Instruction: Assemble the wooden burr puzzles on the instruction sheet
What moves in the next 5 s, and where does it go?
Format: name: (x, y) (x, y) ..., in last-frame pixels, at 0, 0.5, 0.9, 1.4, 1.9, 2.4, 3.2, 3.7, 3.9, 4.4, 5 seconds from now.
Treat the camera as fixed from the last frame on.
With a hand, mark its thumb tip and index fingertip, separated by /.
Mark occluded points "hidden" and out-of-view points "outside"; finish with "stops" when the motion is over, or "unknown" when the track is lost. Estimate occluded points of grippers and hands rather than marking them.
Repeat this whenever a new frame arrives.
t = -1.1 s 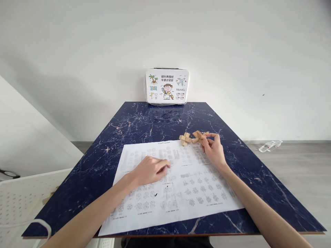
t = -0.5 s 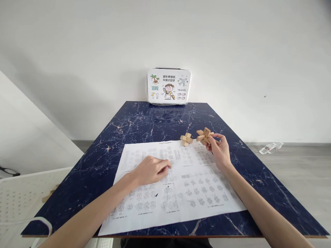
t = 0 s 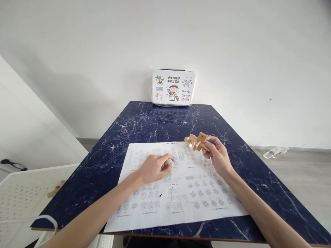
brown wooden cross puzzle: (200, 143) (173, 158) (170, 151) (171, 155) (171, 154) (171, 154) (170, 155) stops
left hand: (172, 165)/(174, 162) (177, 177)/(175, 147) (175, 166)/(170, 145) (177, 170)/(171, 147) (177, 169)/(170, 148) (177, 168)/(170, 147) (174, 166)/(171, 149) (174, 170)/(171, 152) stops
right hand: (206, 141)/(206, 142) (178, 153)/(178, 153) (178, 150)/(177, 154) (176, 150)/(178, 156) (176, 150)/(177, 155) (176, 149)/(177, 155) (178, 156)/(176, 156) (176, 158)/(176, 161) stops

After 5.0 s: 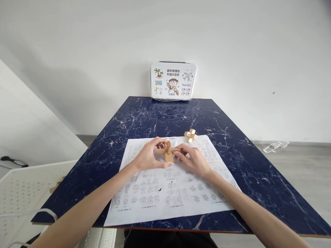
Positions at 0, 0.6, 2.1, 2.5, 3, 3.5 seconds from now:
left hand: (172, 165)/(170, 145) (173, 166)/(174, 143) (174, 171)/(174, 141) (176, 172)/(173, 140) (177, 175)/(175, 139) (174, 163)/(173, 141)
right hand: (175, 152)/(174, 155) (173, 152)/(175, 158) (176, 151)/(176, 159) (176, 151)/(178, 158) (176, 151)/(181, 159) (177, 151)/(184, 160)

